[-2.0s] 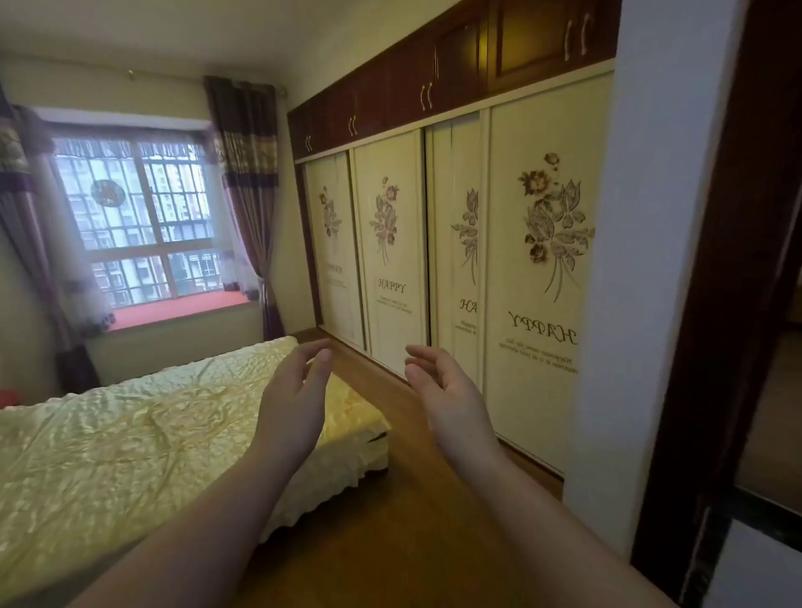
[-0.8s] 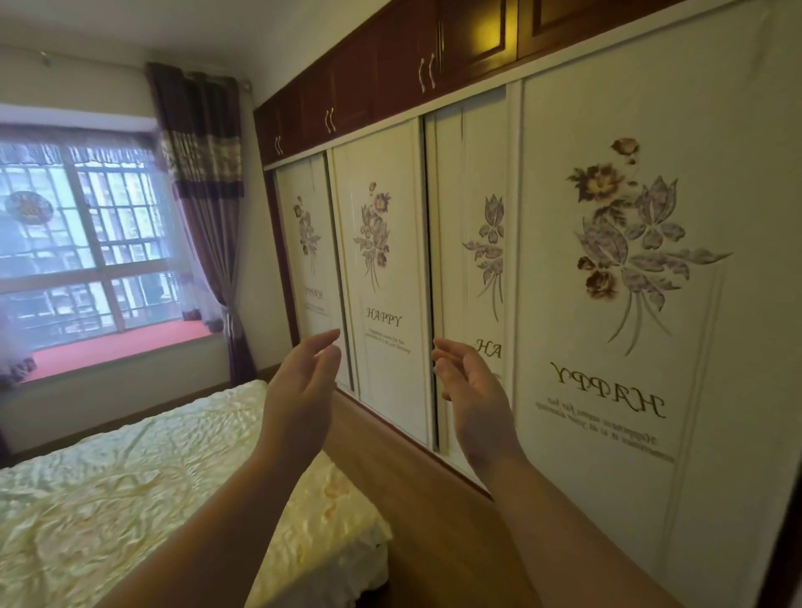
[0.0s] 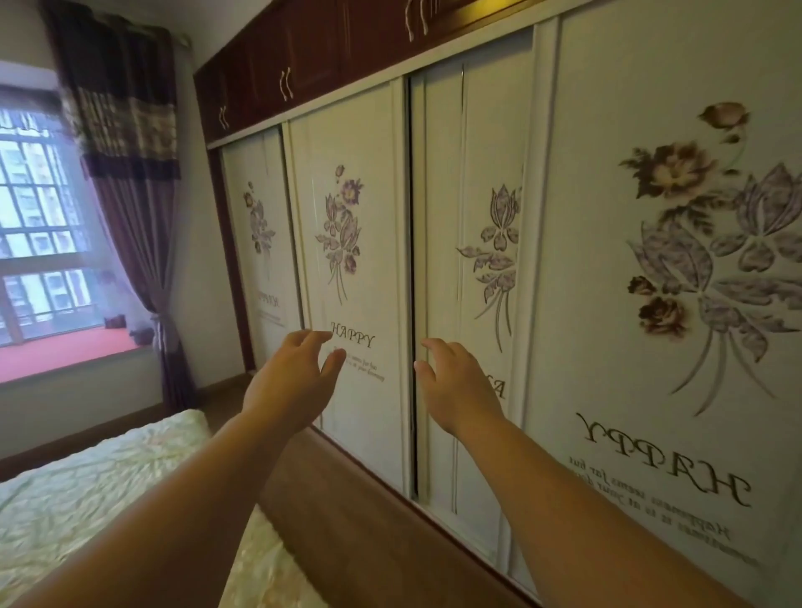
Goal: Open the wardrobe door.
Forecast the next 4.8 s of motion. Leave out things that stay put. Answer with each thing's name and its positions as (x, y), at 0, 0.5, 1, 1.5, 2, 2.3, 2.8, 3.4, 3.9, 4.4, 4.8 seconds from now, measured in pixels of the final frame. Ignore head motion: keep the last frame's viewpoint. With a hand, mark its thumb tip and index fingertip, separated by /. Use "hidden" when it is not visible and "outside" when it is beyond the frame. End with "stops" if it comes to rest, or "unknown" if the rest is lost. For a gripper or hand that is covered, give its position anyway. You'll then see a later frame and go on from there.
white sliding door with purple flower print: (351, 286) (351, 286) (351, 286) (351, 286) (351, 286) (351, 286) (351, 274) (347, 269) (330, 266) (314, 265) (305, 262)
white sliding door with leaf print and vertical stripes: (474, 313) (474, 313) (474, 313) (474, 313) (474, 313) (474, 313) (475, 272) (459, 268) (451, 264) (422, 253) (410, 253)
left hand: (342, 347)/(329, 328) (349, 287)/(346, 284) (388, 276)/(386, 277) (392, 274)/(388, 272) (386, 262)/(386, 254) (397, 257)/(394, 237) (406, 256)/(405, 235) (394, 255)/(397, 242) (375, 252)/(378, 240) (356, 251)/(356, 237) (351, 259)/(355, 252)
right hand: (420, 357)/(425, 335) (396, 299)/(400, 290) (417, 266)/(414, 259) (409, 262)/(410, 253) (401, 257)/(404, 248) (409, 257)/(413, 246) (415, 259)/(416, 243) (403, 260)/(405, 245) (403, 264)/(407, 247) (385, 262)/(386, 245) (378, 263)/(381, 249)

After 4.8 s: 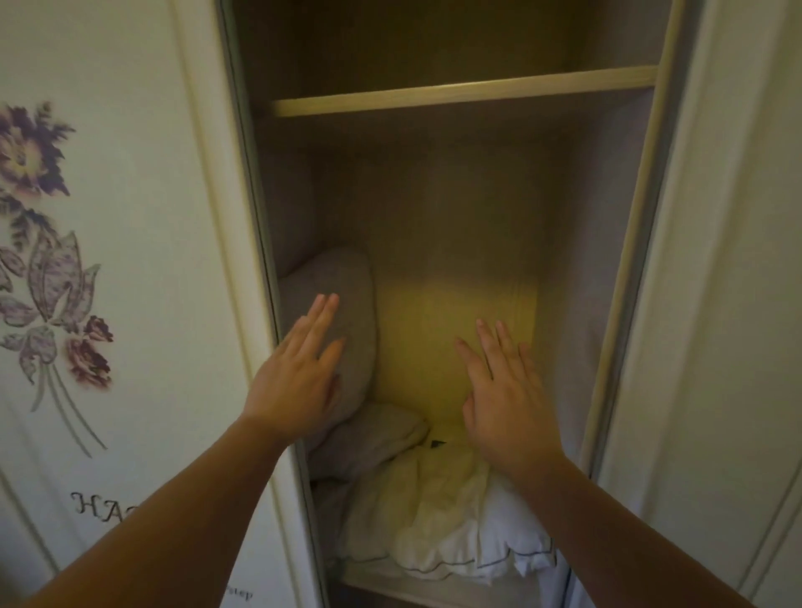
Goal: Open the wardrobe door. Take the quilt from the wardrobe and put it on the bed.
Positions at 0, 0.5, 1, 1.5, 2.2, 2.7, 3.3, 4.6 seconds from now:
white sliding door with purple flower print: (107, 389) (150, 394) stops
fluffy cream quilt: (345, 382) (345, 382) (345, 382) (345, 382) (326, 369) (329, 360) (364, 311) (388, 473)
left hand: (332, 379)/(335, 347) (347, 389)/(350, 360) (358, 379)/(365, 352) (348, 372)/(361, 337) (337, 345)/(347, 328) (350, 327)/(356, 323) (352, 238)/(351, 245) (325, 435)/(304, 416)
right hand: (476, 392)/(464, 337) (434, 387)/(434, 343) (403, 355)/(411, 326) (392, 355)/(408, 333) (374, 358)/(392, 335) (380, 374)/(401, 361) (394, 320)/(394, 331) (396, 427)/(454, 420)

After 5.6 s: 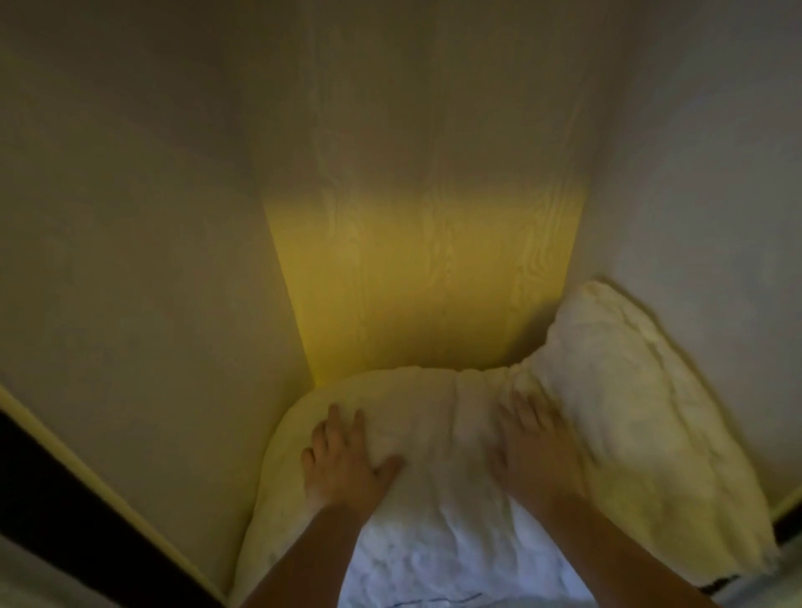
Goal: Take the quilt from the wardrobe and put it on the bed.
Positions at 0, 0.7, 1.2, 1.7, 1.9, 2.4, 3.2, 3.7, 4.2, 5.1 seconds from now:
fluffy cream quilt: (470, 483) (475, 473) (456, 443) (482, 446) (501, 481) outside hidden hidden hidden hidden
left hand: (401, 450)/(354, 406) (398, 458)/(390, 429) (365, 381)/(359, 366) (397, 402)/(397, 354) (399, 435)/(389, 372) (433, 592)/(392, 494) unknown
right hand: (486, 441)/(501, 394) (502, 429)/(508, 410) (486, 376)/(505, 343) (529, 375)/(522, 386) (539, 381)/(527, 387) (588, 425)/(551, 401) outside unknown

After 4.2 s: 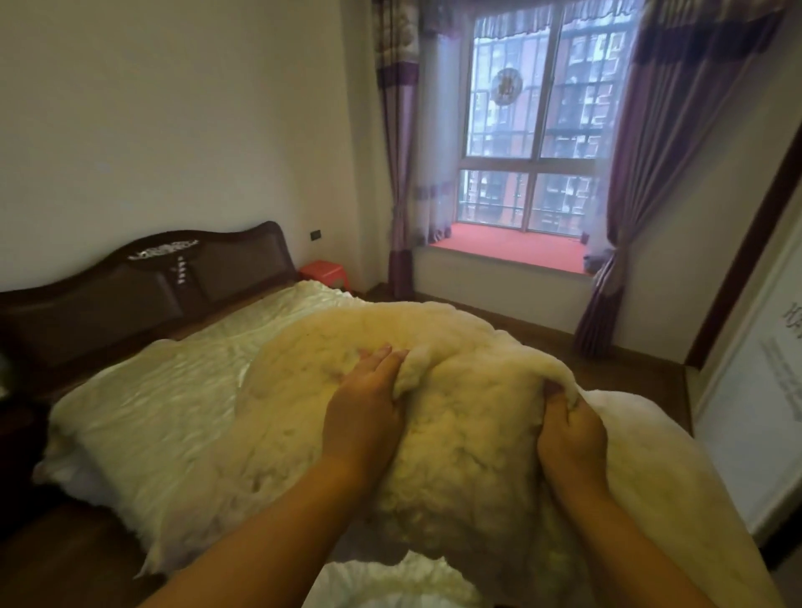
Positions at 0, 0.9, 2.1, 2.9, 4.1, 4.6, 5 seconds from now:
fluffy cream quilt: (457, 445) (163, 397) (11, 314) (67, 264) (146, 260) (178, 248) (205, 266)
left hand: (403, 378)/(404, 345) (114, 347)/(113, 322) outside (53, 249)/(63, 240) (147, 248)/(153, 243) (170, 252)/(173, 251) (206, 263)/(204, 268)
right hand: (550, 382)/(537, 399) (250, 322)/(237, 341) (38, 275)/(41, 284) (92, 236)/(94, 238) (169, 243)/(172, 243) (190, 222)/(192, 223) (218, 254)/(225, 248)

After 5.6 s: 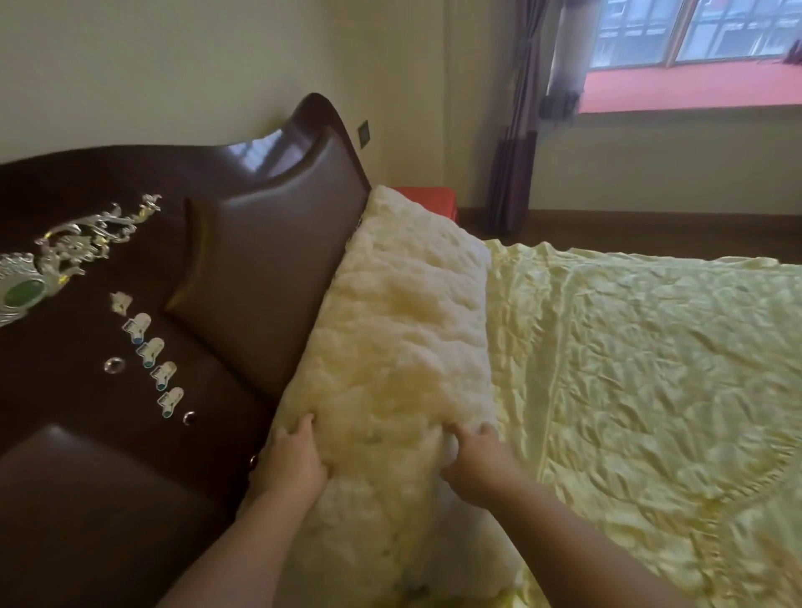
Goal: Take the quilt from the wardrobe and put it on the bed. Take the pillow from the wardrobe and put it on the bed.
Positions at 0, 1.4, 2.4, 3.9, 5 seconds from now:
fluffy cream quilt: (391, 395) (434, 379) (434, 379) hidden hidden
left hand: (329, 460)/(310, 414) (373, 358)/(353, 357) unknown
right hand: (443, 464)/(445, 420) (483, 374)/(489, 321) unknown

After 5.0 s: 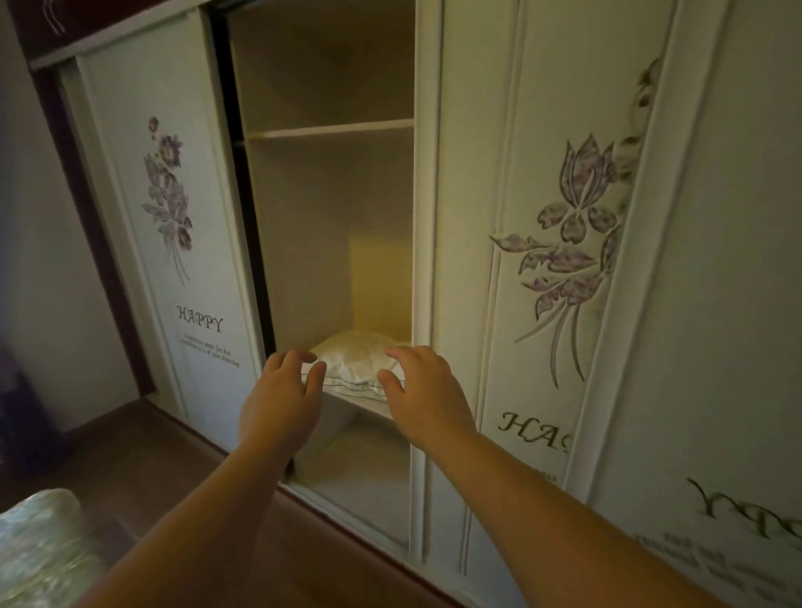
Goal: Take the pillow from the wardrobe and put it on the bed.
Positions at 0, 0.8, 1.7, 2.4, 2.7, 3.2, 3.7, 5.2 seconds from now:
white pillow with dark piping: (355, 361) (355, 361) (355, 361) (355, 361) (394, 392) (382, 392) (382, 397) (350, 353)
left hand: (319, 362)/(311, 357) (321, 308)/(312, 303) (351, 297)/(350, 294) (360, 350)/(361, 332) (365, 362)/(368, 356) (350, 350)/(354, 344) (353, 357)/(357, 353) (324, 286)/(325, 285)
right hand: (383, 365)/(388, 345) (353, 314)/(358, 305) (366, 304)/(375, 301) (372, 348)/(400, 342) (380, 361)/(391, 367) (369, 341)/(389, 344) (378, 360)/(388, 359) (364, 287)/(373, 285)

